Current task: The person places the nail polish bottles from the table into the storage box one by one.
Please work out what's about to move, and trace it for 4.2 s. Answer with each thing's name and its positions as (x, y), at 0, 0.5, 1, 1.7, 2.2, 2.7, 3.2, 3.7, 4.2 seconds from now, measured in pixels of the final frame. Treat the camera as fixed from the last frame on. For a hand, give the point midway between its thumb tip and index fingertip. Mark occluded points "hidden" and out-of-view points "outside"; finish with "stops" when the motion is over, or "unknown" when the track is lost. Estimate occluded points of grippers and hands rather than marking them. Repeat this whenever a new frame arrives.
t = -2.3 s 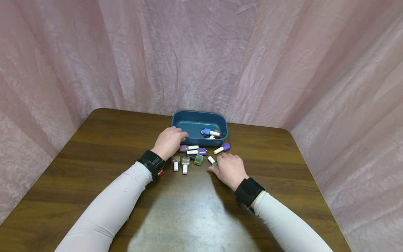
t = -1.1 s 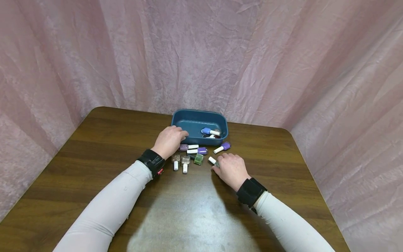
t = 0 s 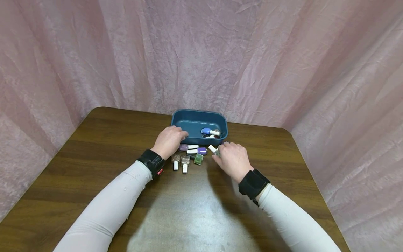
gray-green nail polish bottle with white cap: (215, 150) (212, 144) (211, 138) (208, 131) stops
right hand: (216, 155) (214, 149) (212, 143) (209, 137) stops

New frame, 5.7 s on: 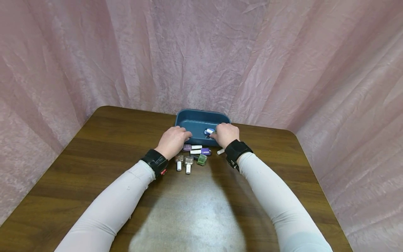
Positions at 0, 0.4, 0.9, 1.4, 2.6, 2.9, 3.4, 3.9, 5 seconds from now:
right hand: (213, 137) (213, 135) (213, 131) (213, 130) (219, 141) (221, 142) (225, 144) (229, 145) (227, 147)

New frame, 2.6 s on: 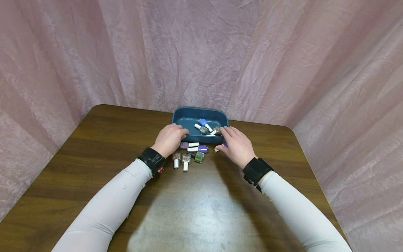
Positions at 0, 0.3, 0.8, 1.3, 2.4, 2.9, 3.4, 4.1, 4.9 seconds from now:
right hand: (216, 138) (218, 140) (222, 141) (226, 142) (224, 144) (224, 144) (224, 146) (223, 148) (227, 151)

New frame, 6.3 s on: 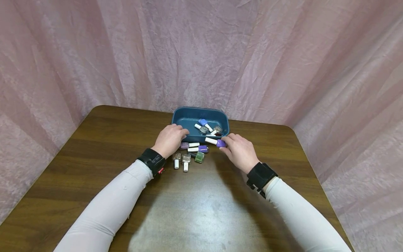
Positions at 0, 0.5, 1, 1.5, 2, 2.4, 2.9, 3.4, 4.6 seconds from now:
purple rounded nail polish bottle with white cap: (217, 142) (213, 137) (211, 133) (210, 127) (206, 126) (207, 127) (207, 130) stops
right hand: (219, 146) (215, 140) (213, 134) (211, 130) (207, 128) (209, 130) (209, 132) stops

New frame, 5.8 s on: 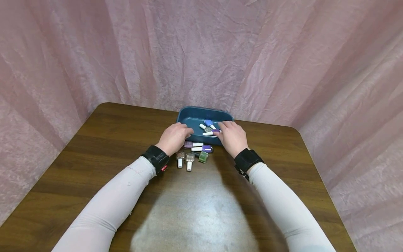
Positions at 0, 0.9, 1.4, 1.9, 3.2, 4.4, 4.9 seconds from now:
right hand: (214, 128) (214, 137) stops

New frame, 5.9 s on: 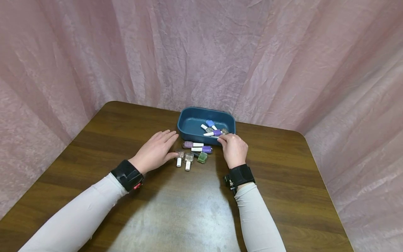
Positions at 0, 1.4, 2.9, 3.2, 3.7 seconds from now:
bronze glitter nail polish bottle with white cap: (179, 159) (180, 159) (183, 148) (187, 139) (190, 129)
left hand: (176, 145) (181, 158) (184, 147) (187, 139) (191, 128)

